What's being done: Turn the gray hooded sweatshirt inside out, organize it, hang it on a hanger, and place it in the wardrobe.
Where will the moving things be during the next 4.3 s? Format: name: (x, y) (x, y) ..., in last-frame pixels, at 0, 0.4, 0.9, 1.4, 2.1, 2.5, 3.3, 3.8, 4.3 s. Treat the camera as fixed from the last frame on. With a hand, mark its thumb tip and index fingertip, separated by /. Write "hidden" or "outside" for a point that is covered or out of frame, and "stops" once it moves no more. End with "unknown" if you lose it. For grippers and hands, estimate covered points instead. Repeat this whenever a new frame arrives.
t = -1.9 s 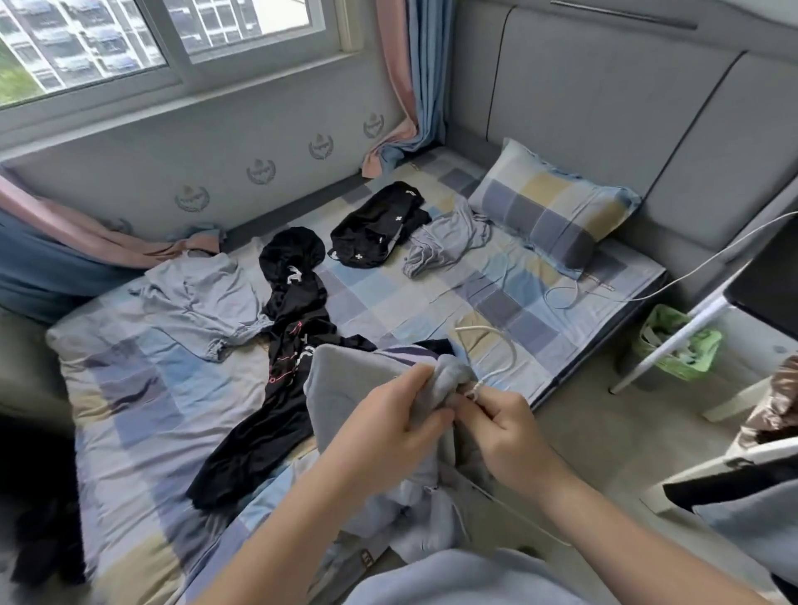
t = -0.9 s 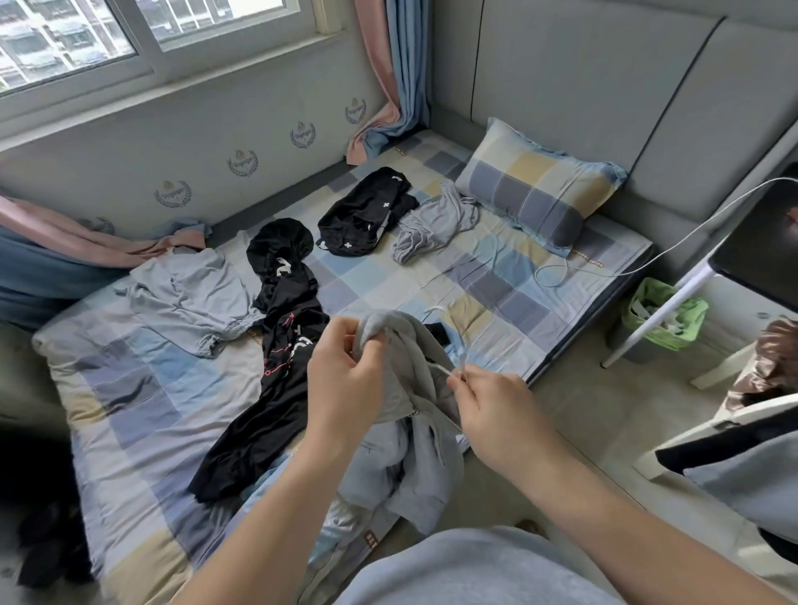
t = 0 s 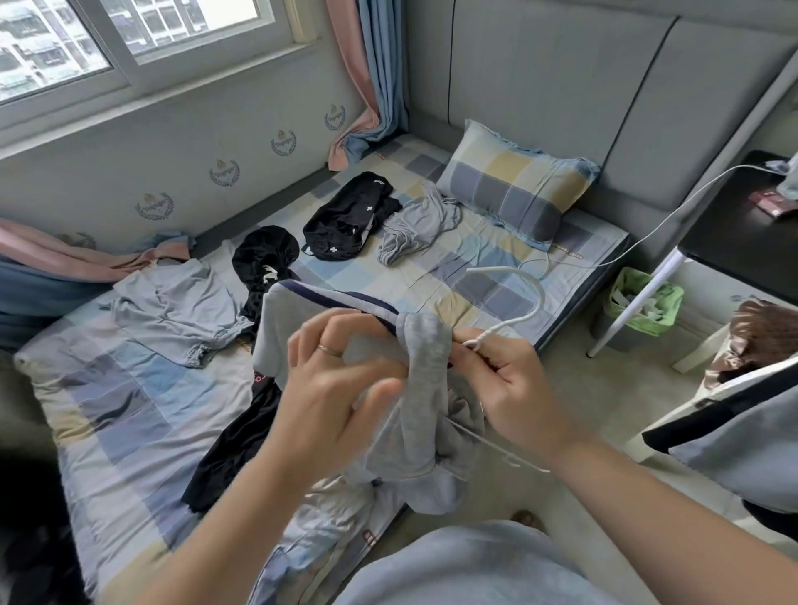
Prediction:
gray sweatshirt with navy stripes: (399, 418) (382, 440) (385, 429) (377, 424) (375, 448) (372, 443) (367, 432) (368, 429) (383, 399)
white wire hanger: (471, 346) (470, 341) (411, 317) (390, 311) (379, 334) (351, 337) (355, 333) (390, 303) (402, 264)
left hand: (403, 368)/(402, 380) (417, 368)/(375, 368) (395, 345)/(351, 371) (376, 344)/(343, 372) (365, 367)/(338, 396) (330, 374)/(314, 397) (334, 374)/(312, 403) (360, 359)/(346, 386) (357, 340)/(330, 372)
right hand: (448, 339)/(440, 364) (455, 338)/(460, 366) (498, 321)/(493, 306) (416, 386)/(426, 390) (481, 381)/(470, 379) (479, 373)/(490, 371) (482, 341)/(491, 345) (387, 385)/(387, 383) (392, 365)/(419, 296)

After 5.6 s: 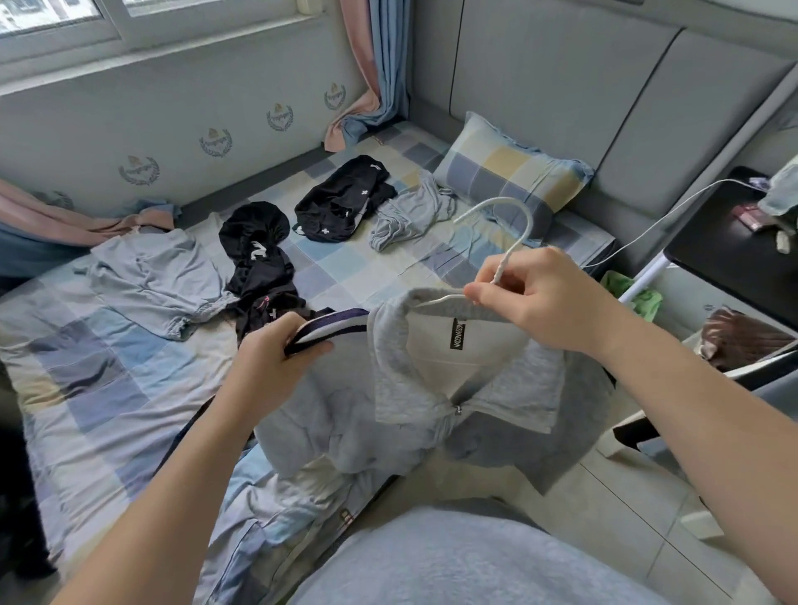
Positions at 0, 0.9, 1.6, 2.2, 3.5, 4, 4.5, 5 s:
gray sweatshirt with navy stripes: (436, 405) (774, 578) outside outside hidden hidden hidden hidden
white wire hanger: (480, 293) outside outside hidden hidden hidden hidden hidden
left hand: (328, 348)/(312, 348) (663, 423)/(666, 421) outside outside unknown
right hand: (465, 286)/(487, 312) outside outside unknown

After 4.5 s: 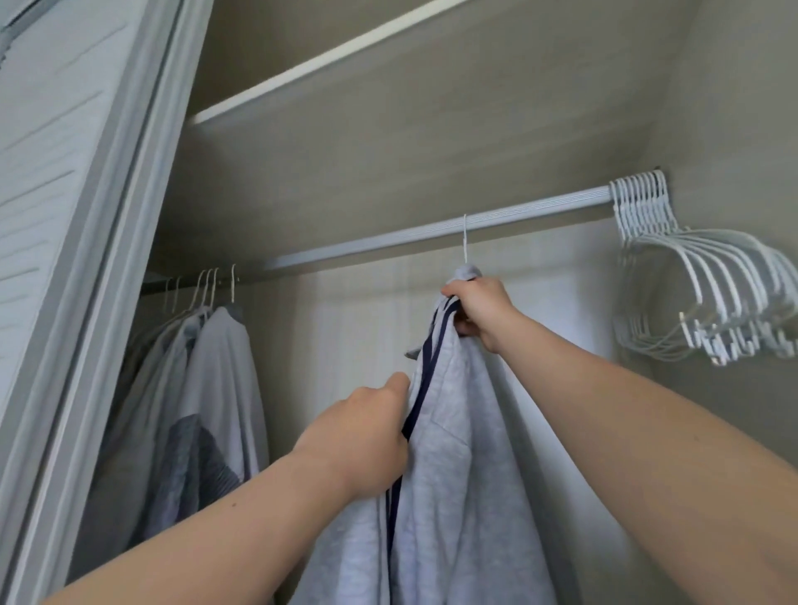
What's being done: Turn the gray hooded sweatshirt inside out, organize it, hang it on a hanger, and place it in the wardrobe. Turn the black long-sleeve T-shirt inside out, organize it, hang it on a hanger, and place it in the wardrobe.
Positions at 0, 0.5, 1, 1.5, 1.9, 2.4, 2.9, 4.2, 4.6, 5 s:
gray sweatshirt with navy stripes: (449, 468) (444, 484) (357, 494) (244, 479) (223, 486) (176, 575) hidden hidden hidden hidden
white wire hanger: (466, 259) (458, 266) (354, 278) (267, 299) (248, 309) (240, 307) hidden hidden hidden hidden
left hand: (389, 427)/(392, 414) (376, 455)/(374, 437) (301, 468)/(313, 440) (209, 467)/(231, 443) (176, 479)/(199, 451) (135, 535)/(140, 509) unknown
right hand: (444, 296)/(451, 294) (414, 328)/(428, 339) (349, 325)/(349, 329) (278, 340)/(277, 349) (251, 346)/(255, 358) (214, 413)/(231, 369) unknown

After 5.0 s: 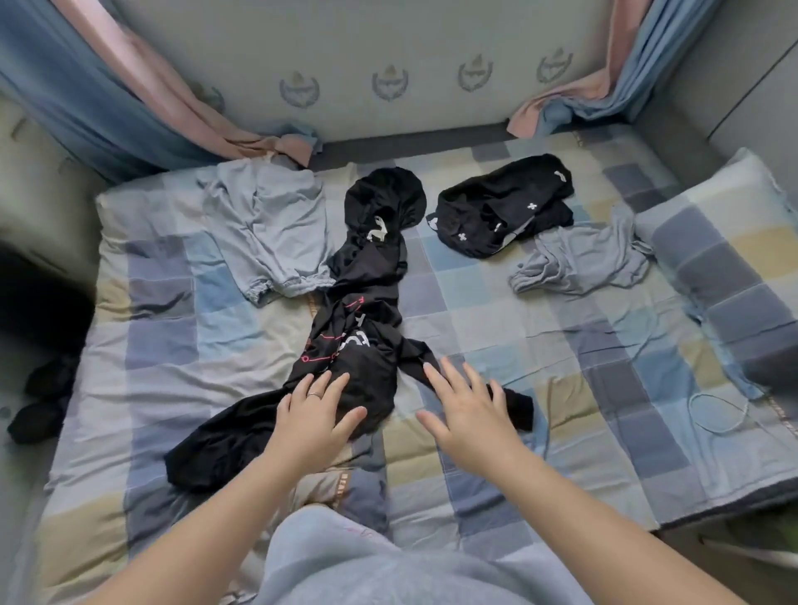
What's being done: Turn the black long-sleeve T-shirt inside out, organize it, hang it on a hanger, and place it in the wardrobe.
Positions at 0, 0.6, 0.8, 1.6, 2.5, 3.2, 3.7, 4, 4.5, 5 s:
black long-sleeve T-shirt with print: (349, 362) (349, 362) (347, 382) (353, 377) (424, 499) (365, 467) (471, 472) (490, 439) (524, 432) (611, 441)
left hand: (360, 405)/(344, 371) (275, 467)/(273, 438) (270, 458)/(276, 440) (332, 434)/(327, 452) (301, 459)/(348, 475) (248, 534)/(289, 519) (473, 456)/(515, 444) (537, 381)/(573, 373) (564, 345)/(553, 335) (620, 446)/(625, 418)
right hand: (418, 409)/(427, 361) (316, 457)/(319, 423) (323, 459)/(318, 430) (402, 397)/(402, 409) (480, 540)/(492, 543) (437, 513)/(422, 519) (612, 481)/(579, 417) (613, 576)/(581, 475) (617, 440)/(620, 457) (718, 375)/(702, 374)

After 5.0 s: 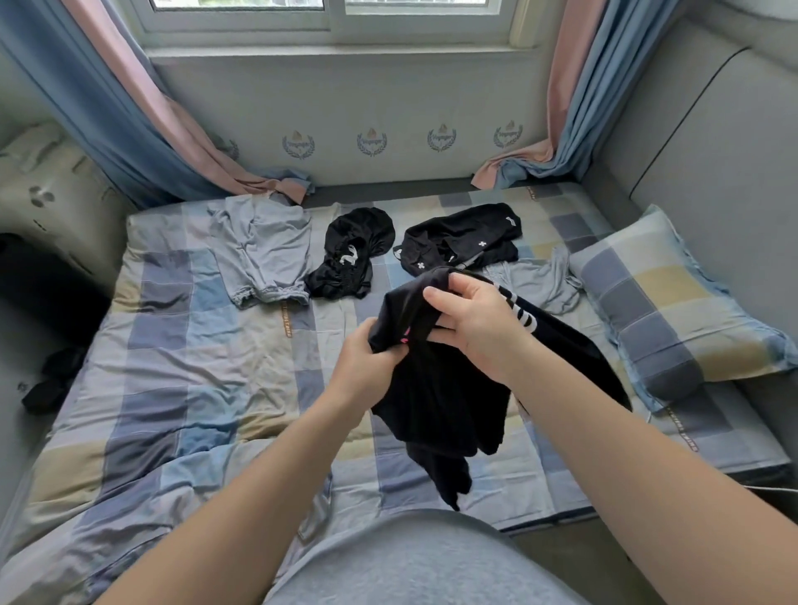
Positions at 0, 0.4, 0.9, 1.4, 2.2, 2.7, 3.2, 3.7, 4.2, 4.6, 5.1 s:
black long-sleeve T-shirt with print: (449, 380) (395, 367) (448, 390) (435, 383) (409, 375) (440, 365) (442, 395) (425, 383) (393, 381) (403, 367) (433, 386)
left hand: (404, 348)/(405, 330) (367, 313)/(380, 301) (357, 302)/(361, 300) (450, 384)/(422, 287) (366, 291)/(375, 303) (365, 351)/(375, 345) (468, 383)/(461, 323) (418, 335)/(419, 359) (404, 265)/(425, 291) (402, 239)/(431, 268) (416, 330)/(388, 306)
right hand: (426, 292)/(414, 289) (419, 368)/(419, 342) (452, 317)/(444, 333) (437, 349)/(417, 313) (454, 302)/(440, 310) (499, 240)/(475, 254) (455, 271)/(452, 286) (475, 258)/(471, 248) (406, 349)/(404, 321) (426, 386)/(423, 384) (458, 310)/(459, 331)

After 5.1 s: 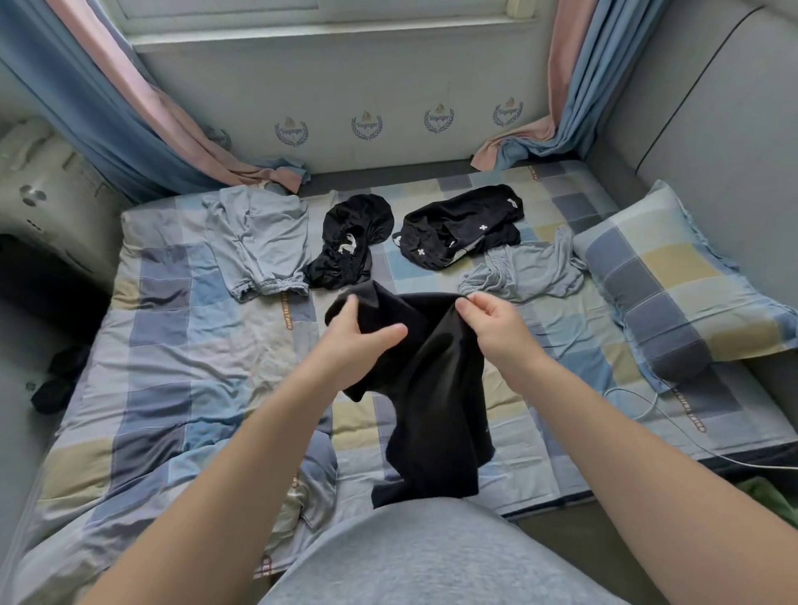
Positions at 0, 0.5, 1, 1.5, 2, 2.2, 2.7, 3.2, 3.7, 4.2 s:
black long-sleeve T-shirt with print: (430, 380) (439, 387) (394, 373) (436, 397) (427, 352) (407, 334) (386, 378) (397, 397) (420, 394) (437, 394)
left hand: (410, 324)/(382, 299) (407, 305)/(401, 327) (378, 257)/(392, 277) (399, 334)/(375, 323) (423, 365)/(414, 358) (370, 336)/(374, 331) (339, 343)/(367, 322) (346, 342)/(365, 329) (349, 383)/(361, 379) (405, 354)/(406, 373)
right hand: (454, 301)/(456, 323) (432, 280)/(443, 280) (395, 387)/(393, 361) (443, 312)/(433, 313) (463, 262)/(441, 263) (492, 265)/(476, 264) (443, 339)/(444, 327) (395, 351)/(417, 353) (454, 306)/(451, 335) (459, 268)/(443, 291)

